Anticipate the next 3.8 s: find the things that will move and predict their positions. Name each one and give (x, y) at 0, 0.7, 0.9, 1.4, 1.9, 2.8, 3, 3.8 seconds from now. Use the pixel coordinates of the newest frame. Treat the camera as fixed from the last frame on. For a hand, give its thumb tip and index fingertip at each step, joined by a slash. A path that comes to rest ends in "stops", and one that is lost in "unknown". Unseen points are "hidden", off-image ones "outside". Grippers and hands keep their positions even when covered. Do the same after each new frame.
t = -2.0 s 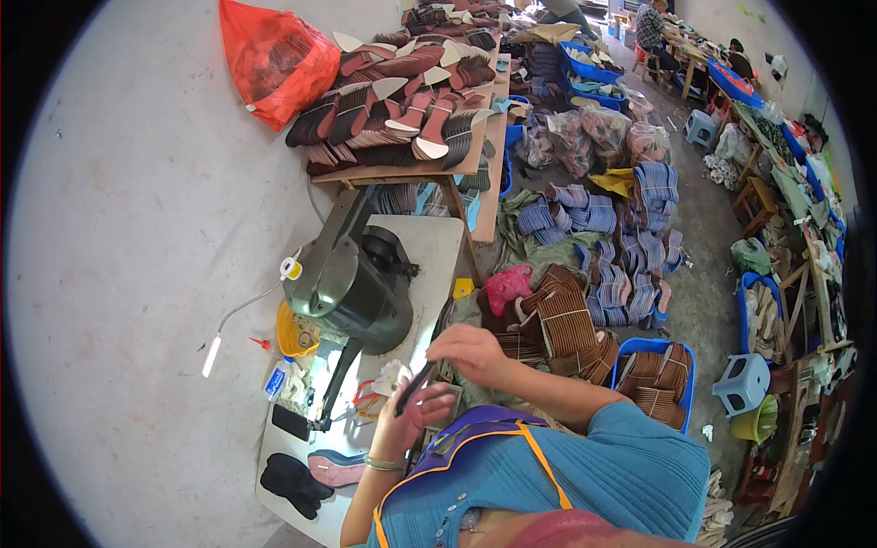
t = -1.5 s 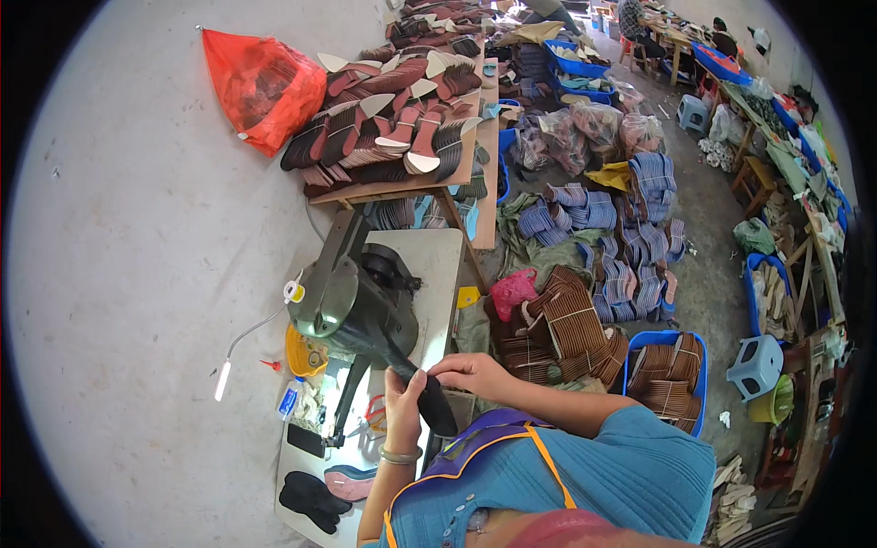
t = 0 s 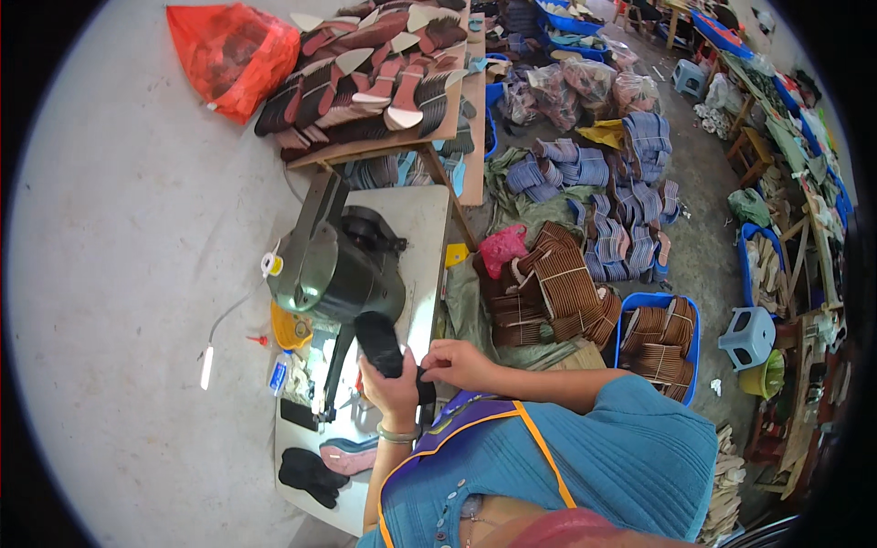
pink and black shoe insole: (395, 363) (335, 445) (334, 464) (334, 474) (330, 478) (322, 462) (323, 457) (335, 449)
left hand: (404, 352)/(371, 352) (331, 434)/(328, 428) (329, 452)/(328, 447) (348, 472)/(328, 466) (319, 469)/(324, 456) (330, 462)/(320, 450) (332, 452)/(327, 444) (327, 451)/(320, 442)
right hand: (425, 378)/(428, 370) (360, 439)/(362, 440) (354, 458)/(359, 463) (359, 477)/(364, 477) (344, 486)/(347, 484) (321, 446)/(318, 439) (333, 440)/(314, 434) (330, 433)/(327, 429)

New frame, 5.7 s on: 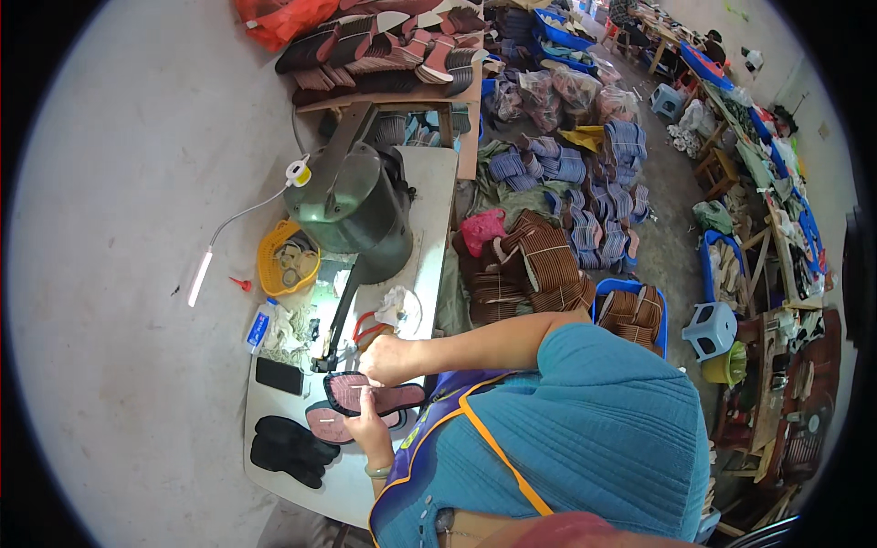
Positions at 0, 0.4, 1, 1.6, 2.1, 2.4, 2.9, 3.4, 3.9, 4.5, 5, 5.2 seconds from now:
pink and black shoe insole: (373, 395) (362, 399) (347, 367) (343, 351) (329, 346) (331, 427) (295, 449) stops
pink and black shoe insole: (338, 425) (338, 425) (338, 425) (338, 425) (338, 425) (338, 422) (338, 417) (336, 397) (327, 391) (309, 399) (336, 416) (345, 412)
left hand: (367, 390)/(369, 387) (350, 393)/(350, 388) (323, 367)/(305, 370) (316, 348)/(311, 348) (299, 347)/(309, 351) (304, 424)/(307, 416) (328, 430)/(331, 423) (336, 404)/(338, 395) (327, 390)/(325, 379) (336, 412)/(331, 405) (363, 432)/(356, 426) (373, 430)/(366, 423)
right hand: (376, 382)/(378, 372) (363, 384)/(366, 375) (353, 369)/(355, 359) (355, 349)/(356, 343) (348, 346)/(357, 343) (352, 415)/(350, 409) (378, 419)/(345, 404) (358, 395)/(350, 393) (359, 403)/(324, 368) (298, 375)/(280, 370) (319, 393)/(316, 391) (319, 376)/(316, 376)

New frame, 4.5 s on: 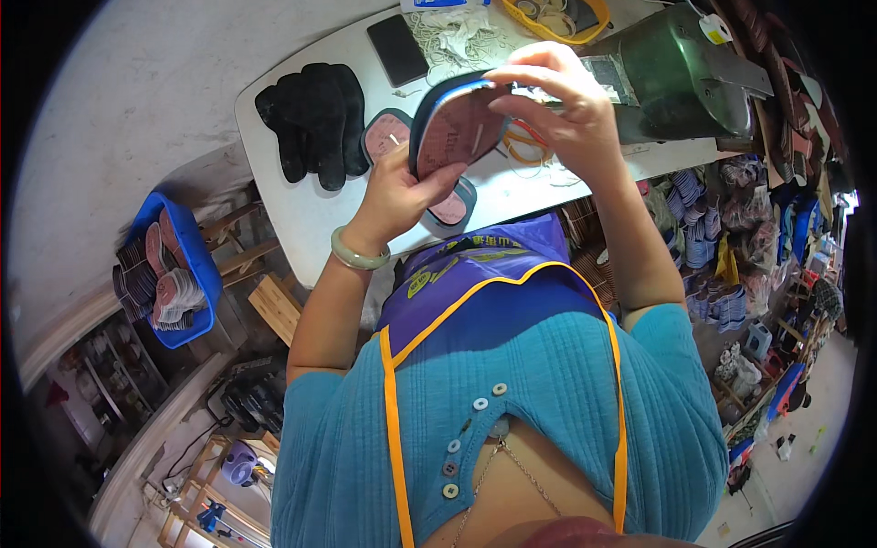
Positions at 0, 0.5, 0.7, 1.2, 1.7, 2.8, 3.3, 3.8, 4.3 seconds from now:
pink and black shoe insole: (459, 126) (459, 174) (471, 182) (453, 154) (477, 139) (495, 83) (462, 85) (441, 137) (488, 167)
left hand: (456, 167)/(454, 151) (454, 219)/(448, 199) (460, 227)/(456, 207) (451, 146)/(462, 132) (464, 124)/(471, 114) (521, 74)/(516, 22) (496, 87)/(493, 71) (498, 93)/(497, 75) (506, 99)/(485, 79)
right hand: (501, 100)/(497, 71) (493, 145)/(491, 137) (518, 133)/(513, 127) (568, 194)/(564, 180) (488, 171)/(498, 139) (520, 118)/(504, 138) (511, 103)/(500, 129) (517, 96)/(509, 122) (522, 111)/(509, 121)

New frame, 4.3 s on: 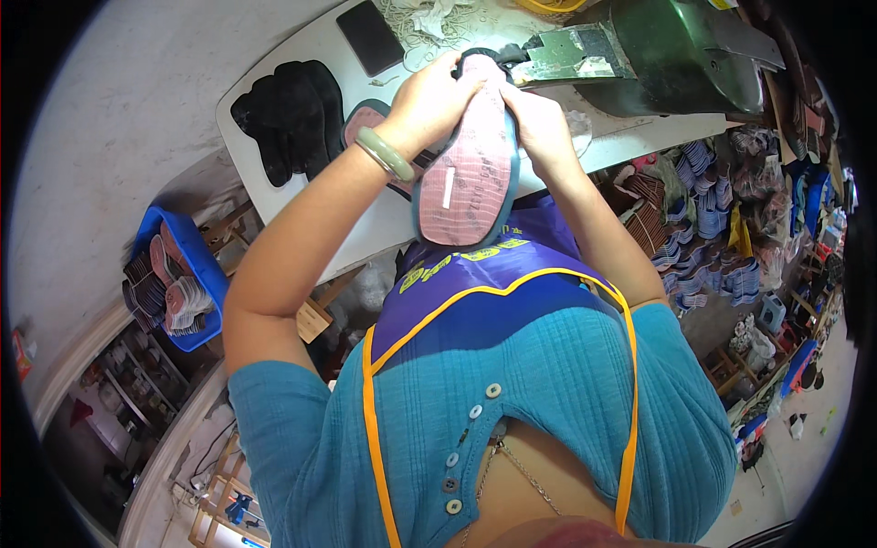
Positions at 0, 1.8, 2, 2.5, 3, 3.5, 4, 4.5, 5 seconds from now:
pink and black shoe insole: (473, 153) (459, 79) (453, 75) (447, 92) (463, 132) (485, 115) (479, 95) (314, 132) (299, 138)
pink and black shoe insole: (370, 129) (370, 129) (370, 129) (370, 129) (370, 129) (370, 129) (370, 129) (395, 164) (388, 149)
left hand: (484, 80)/(460, 59) (472, 71)/(480, 46) (465, 64)/(470, 50) (460, 74)/(450, 56) (471, 88)/(444, 63) (470, 63)/(422, 51) (458, 41)/(440, 48) (325, 134)/(327, 131) (390, 169)/(371, 167)
right hand: (503, 91)/(491, 103) (491, 95)/(477, 112) (492, 78)/(478, 102) (489, 99)/(479, 124) (503, 88)/(489, 101) (495, 124)/(479, 123) (510, 120)/(494, 112) (411, 171)/(399, 138) (422, 188)/(402, 159)

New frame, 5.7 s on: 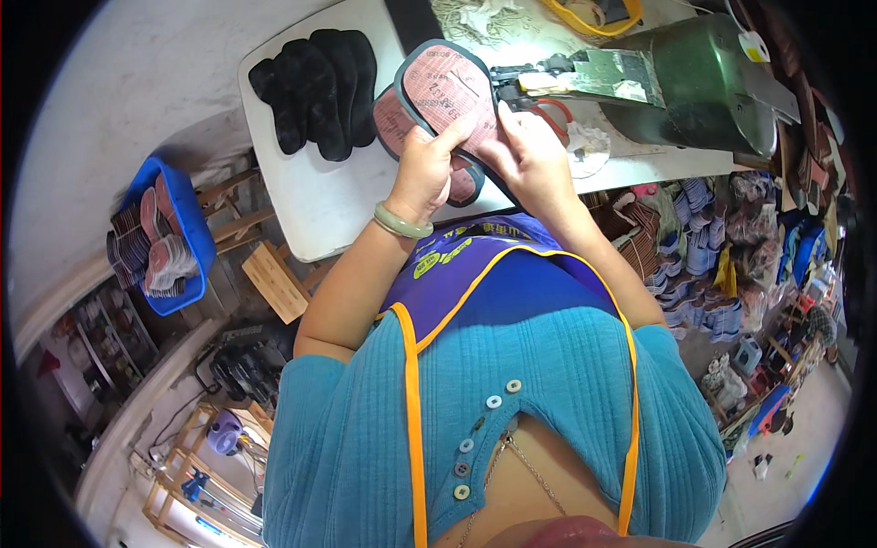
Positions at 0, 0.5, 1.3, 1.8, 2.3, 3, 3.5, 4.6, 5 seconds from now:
pink and black shoe insole: (465, 115) (539, 82) (522, 46) (484, 53) (465, 111) (530, 145) (539, 114) (520, 80) (509, 69)
left hand: (468, 115)/(475, 103) (513, 62)/(500, 55) (541, 71)/(532, 53) (527, 75)/(524, 59) (524, 78)/(520, 58) (545, 77)/(521, 56) (525, 44)/(490, 27) (517, 59)/(525, 18) (510, 72)/(517, 56)
right hand: (484, 145)/(498, 104) (577, 129)/(580, 100) (533, 95)/(512, 108) (539, 90)/(524, 113) (544, 83)/(534, 108) (560, 116)/(546, 115) (571, 113)/(564, 106) (531, 110)/(511, 121) (535, 85)/(512, 98)

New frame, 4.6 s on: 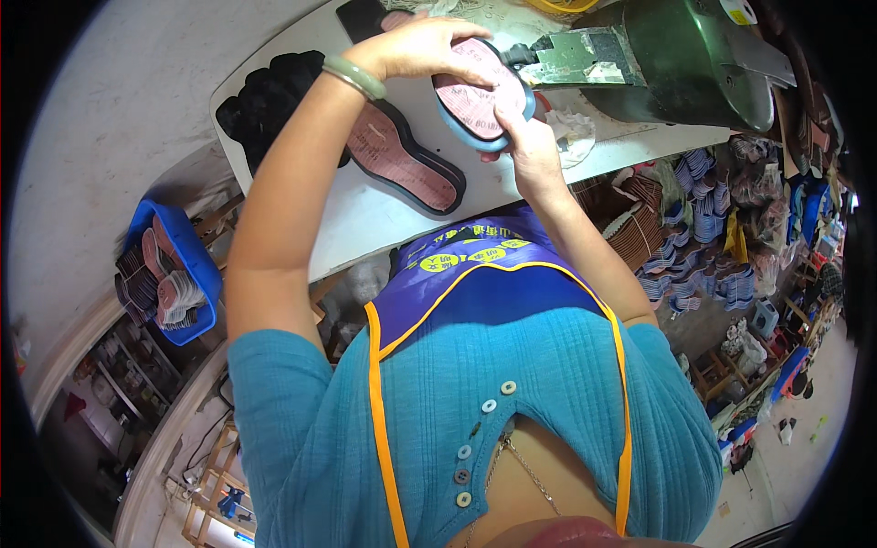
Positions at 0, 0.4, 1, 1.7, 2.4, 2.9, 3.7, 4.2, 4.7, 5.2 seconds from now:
pink and black shoe insole: (473, 86) (459, 77) (452, 87) (480, 125) (495, 98) (389, 116) (310, 117) stops
pink and black shoe insole: (400, 160) (400, 160) (400, 160) (400, 160) (400, 160) (400, 160) (389, 161) (433, 124) (490, 82) (474, 67)
left hand: (478, 56)/(480, 9) (471, 71)/(479, 52) (473, 74)/(460, 58) (489, 81)/(447, 55) (481, 37)/(439, 38) (393, 87)/(405, 76) (395, 162)/(402, 147) (436, 114)/(439, 97) (463, 47)/(467, 48) (511, 47)/outside
right hand: (498, 109)/(480, 123) (500, 82)/(478, 98) (495, 98)/(482, 123) (493, 134)/(483, 139) (528, 123)/(510, 113) (433, 142)/(428, 130) (438, 186)/(440, 130) (463, 170)/(472, 108) (566, 122)/(555, 104) (514, 107)/(493, 117)

